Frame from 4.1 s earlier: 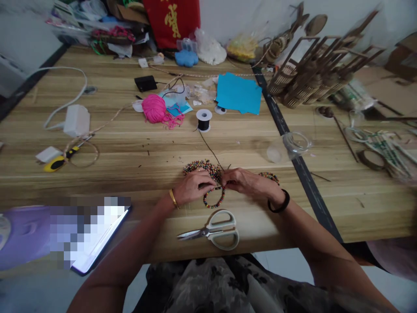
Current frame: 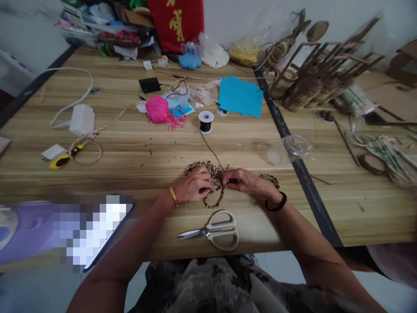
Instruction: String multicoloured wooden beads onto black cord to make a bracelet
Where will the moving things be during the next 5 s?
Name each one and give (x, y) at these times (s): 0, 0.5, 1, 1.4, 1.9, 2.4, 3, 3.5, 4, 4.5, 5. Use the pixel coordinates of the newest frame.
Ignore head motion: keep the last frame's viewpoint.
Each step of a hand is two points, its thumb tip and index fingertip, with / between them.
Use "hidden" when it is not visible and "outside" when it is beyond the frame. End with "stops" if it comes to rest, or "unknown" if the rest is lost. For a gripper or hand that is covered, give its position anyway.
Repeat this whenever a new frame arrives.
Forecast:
left hand: (211, 189)/(215, 194) (207, 189)/(213, 195) (207, 190)/(212, 195) (204, 190)/(206, 197) (204, 191)/(206, 197) (207, 196)/(207, 197) (209, 196)/(206, 197) (208, 195)/(208, 197) (208, 196)/(208, 198) (207, 199)/(208, 201) (208, 200)/(207, 202)

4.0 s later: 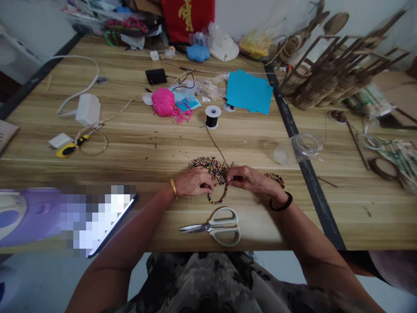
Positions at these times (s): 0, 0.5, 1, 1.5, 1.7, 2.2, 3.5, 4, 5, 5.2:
left hand: (212, 192)/(211, 194) (211, 195)/(211, 197) (212, 196)/(210, 198) (211, 198)/(210, 200) (211, 199)/(211, 201) (211, 199)/(211, 202) (214, 203)/(213, 205) (214, 202)/(213, 204) (216, 203)/(220, 204) (217, 205)/(221, 205)

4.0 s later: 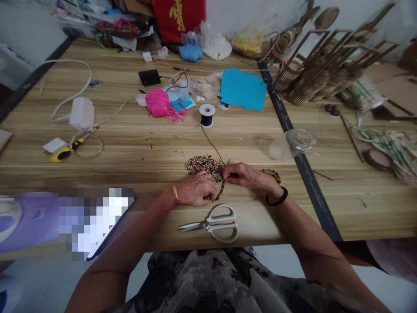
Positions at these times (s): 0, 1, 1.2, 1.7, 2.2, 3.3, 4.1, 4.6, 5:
left hand: (211, 200)/(210, 202) (213, 201)/(217, 202) (214, 202)/(218, 202) (214, 202)/(218, 203) (216, 199)/(219, 201) (215, 198)/(220, 200) (216, 196)/(222, 196) stops

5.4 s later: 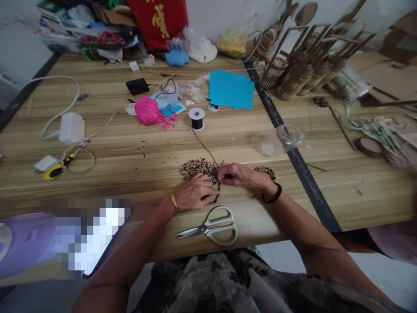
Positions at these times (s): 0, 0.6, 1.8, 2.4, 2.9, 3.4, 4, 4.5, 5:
black cord strung with multicoloured beads: (217, 198) (217, 198) (216, 198) (217, 194) (217, 191) (219, 187) (218, 189) stops

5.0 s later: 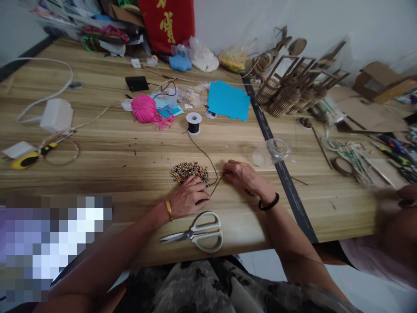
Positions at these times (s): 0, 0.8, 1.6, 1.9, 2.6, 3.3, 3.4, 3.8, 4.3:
black cord strung with multicoloured beads: (210, 196) (211, 195) (203, 204) (203, 203) (200, 206) (209, 203) (209, 203) (207, 204) (204, 205)
left hand: (209, 200)/(209, 201) (209, 199)/(209, 200) (209, 196)/(208, 198) (209, 195)/(207, 197) (206, 183)/(208, 185) (218, 187)/(219, 187) (219, 186)/(219, 187) (219, 183)/(217, 184) (219, 181)/(217, 183)
right hand: (229, 174)/(225, 175) (232, 169)/(230, 170) (226, 175)/(224, 178) (228, 177)/(223, 179) (225, 180)/(223, 182) (222, 184)/(220, 186) (222, 185)/(220, 186) (224, 183)/(221, 184) (227, 183)/(227, 183)

